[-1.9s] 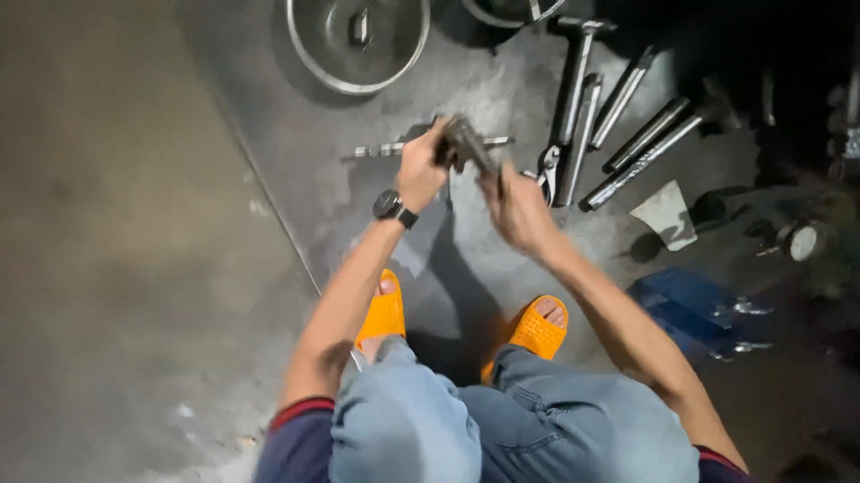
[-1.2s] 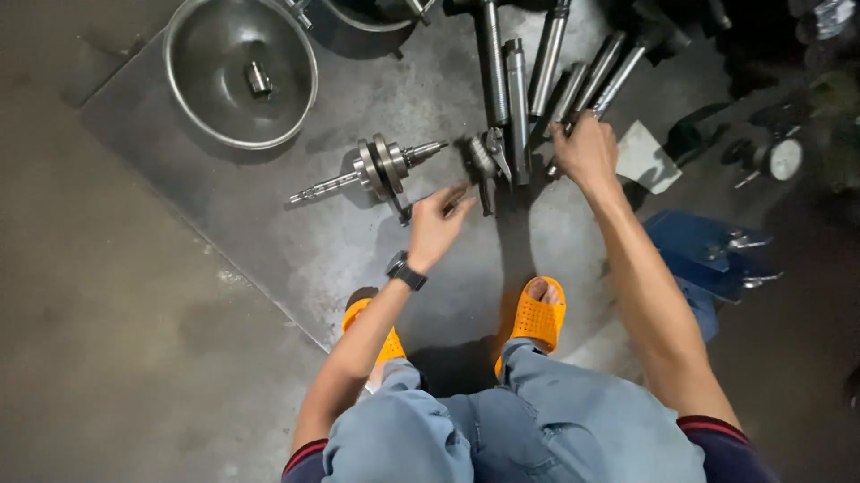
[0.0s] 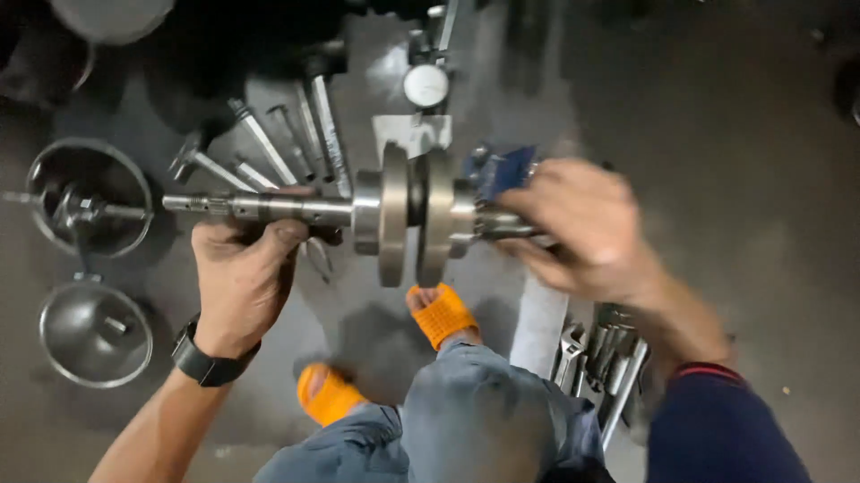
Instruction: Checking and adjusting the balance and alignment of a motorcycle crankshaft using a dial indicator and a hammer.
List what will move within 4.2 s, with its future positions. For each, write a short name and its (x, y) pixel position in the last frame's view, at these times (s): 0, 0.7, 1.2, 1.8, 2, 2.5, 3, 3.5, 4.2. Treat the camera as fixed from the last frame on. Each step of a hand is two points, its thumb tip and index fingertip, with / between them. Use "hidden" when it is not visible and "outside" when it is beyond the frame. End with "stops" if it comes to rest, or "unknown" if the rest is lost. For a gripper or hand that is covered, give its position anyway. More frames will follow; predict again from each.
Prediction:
steel crankshaft with connecting rod: (414, 215) (540, 171) (522, 158) (519, 149) (516, 156) (516, 185) (516, 191) (516, 203) (515, 190)
left hand: (328, 220)/(321, 211) (466, 175)/(468, 177) (462, 171)/(462, 173) (466, 155)/(470, 152) (458, 166)/(462, 156) (447, 220)/(453, 213) (449, 225)/(456, 218) stops
right hand: (496, 247)/(493, 207) (580, 201)/(589, 185) (555, 177)/(561, 164) (551, 172)/(556, 154) (549, 183)/(555, 163) (572, 189)/(565, 207) (568, 212)/(570, 199) (571, 215)/(574, 216) (567, 216)/(574, 175)

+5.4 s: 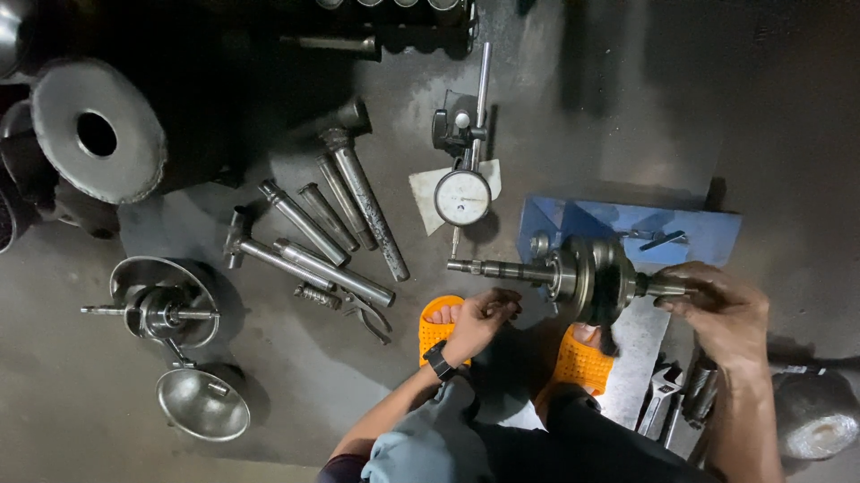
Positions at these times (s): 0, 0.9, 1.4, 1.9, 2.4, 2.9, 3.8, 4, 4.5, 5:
left hand: (511, 309)/(520, 301) (478, 145)/(444, 86) (457, 133)/(441, 86) (462, 135)/(441, 88) (448, 142)/(440, 88) (457, 140)/(443, 89) (463, 138)/(442, 88) (460, 139)/(442, 89) (450, 144)/(443, 88) (463, 139)/(442, 87)
right hand: (666, 301)/(672, 280) (695, 290)/(663, 268) (661, 286)/(668, 278) (682, 284)/(663, 285) (664, 283)/(668, 253) (674, 295)/(661, 290) (672, 295)/(669, 284) (667, 308)/(669, 281) (682, 291)/(669, 279) (658, 306)/(670, 265)

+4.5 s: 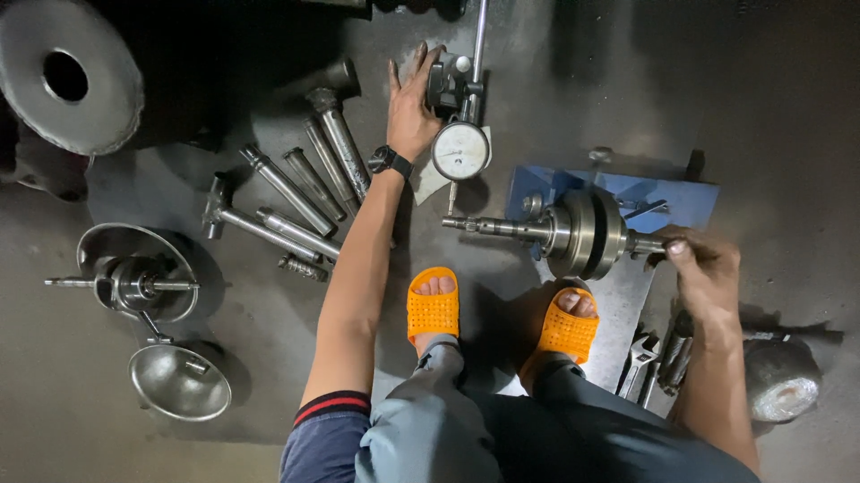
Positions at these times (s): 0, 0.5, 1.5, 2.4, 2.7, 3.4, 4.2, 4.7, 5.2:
steel crankshaft with connecting rod: (586, 235) (585, 235) (585, 236) (585, 238) (584, 236) (584, 236) (769, 428) (628, 334) (102, 328)
left hand: (444, 110)/(439, 49) (458, 105)/(438, 49) (459, 102)/(439, 50) (455, 107)/(437, 49) (442, 112)/(437, 51) (443, 199)/(433, 180) outside (594, 466)/(556, 329) (79, 352)/(104, 340)
right hand: (672, 249)/(658, 241) (650, 264)/(660, 226) (666, 255)/(660, 223) (653, 252)/(659, 224) (661, 256)/(655, 243) (674, 238)/(684, 173) (811, 373)/(757, 300) (782, 262)/(660, 257) (286, 200)/(300, 185)

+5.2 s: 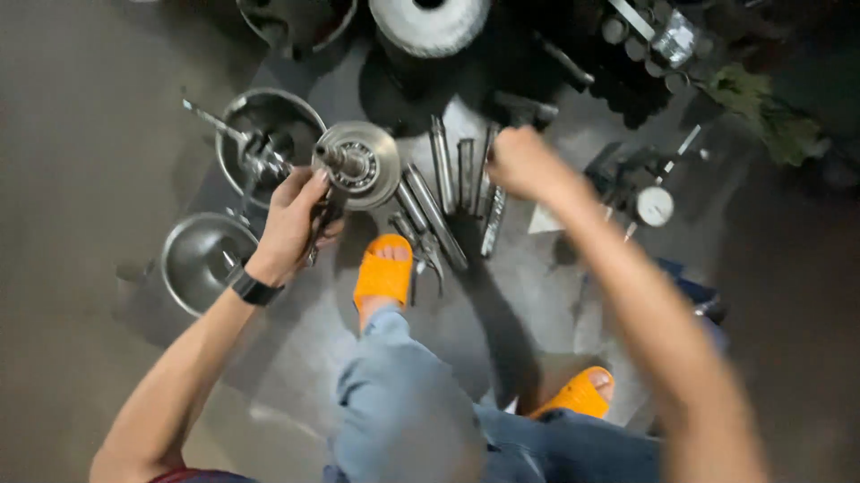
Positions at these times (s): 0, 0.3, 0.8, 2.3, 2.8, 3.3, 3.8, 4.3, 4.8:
steel crankshaft with connecting rod: (355, 166) (339, 92) (352, 30) (562, 262) (851, 398) (715, 334) (695, 319) (696, 313) (674, 317)
short dark metal bar: (466, 174) (463, 168) outside hidden (518, 211) stops
left hand: (330, 173)/(333, 177) (305, 89)/(310, 95) (314, 15)/(321, 32) (474, 222)/(505, 200) (817, 382)/(837, 345) (679, 317)/(685, 304) (667, 298)/(671, 293) (668, 292)/(667, 290) (601, 322)/(601, 310)
right hand: (487, 166)/(497, 163) (455, 186)/(472, 182) outside (662, 318)/(666, 321) (832, 412)/outside (737, 359)/(750, 350) (719, 351)/(728, 339) (723, 343)/(733, 331) (737, 341)/(722, 352)

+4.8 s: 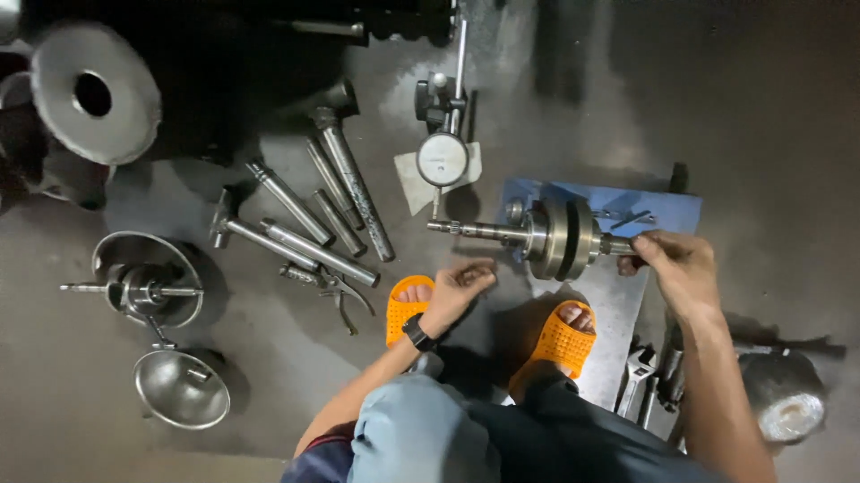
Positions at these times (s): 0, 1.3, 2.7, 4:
right hand: (630, 237)/(624, 255) (622, 274)/(637, 221) (623, 265)/(633, 233) (638, 244)/(629, 231)

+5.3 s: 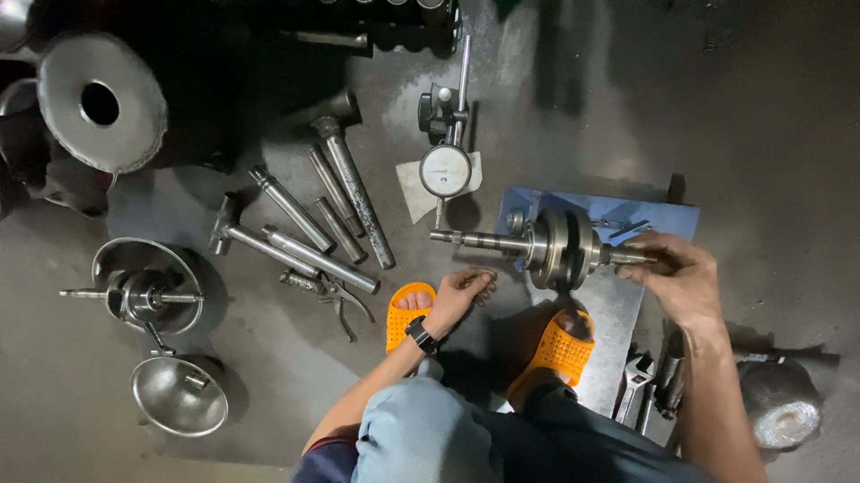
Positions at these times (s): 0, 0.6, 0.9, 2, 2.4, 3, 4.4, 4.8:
steel crankshaft with connecting rod: (560, 250) (560, 249) (560, 249) (559, 253) (558, 262) (595, 343) (558, 249) (555, 250)
left hand: (488, 278)/(495, 275) (486, 278)/(493, 275) (487, 279)/(493, 274) (489, 270)/(487, 271) (393, 274)/(396, 268) (577, 252)/(659, 273) (506, 251)/(510, 251) (488, 277)/(485, 258)
right hand: (623, 275)/(633, 246) (655, 253)/(627, 238) (653, 258)/(627, 244) (586, 217)/(614, 166) (562, 312)/(568, 297) outside/(792, 404) (611, 264)/(615, 247) (681, 268)/(672, 231)

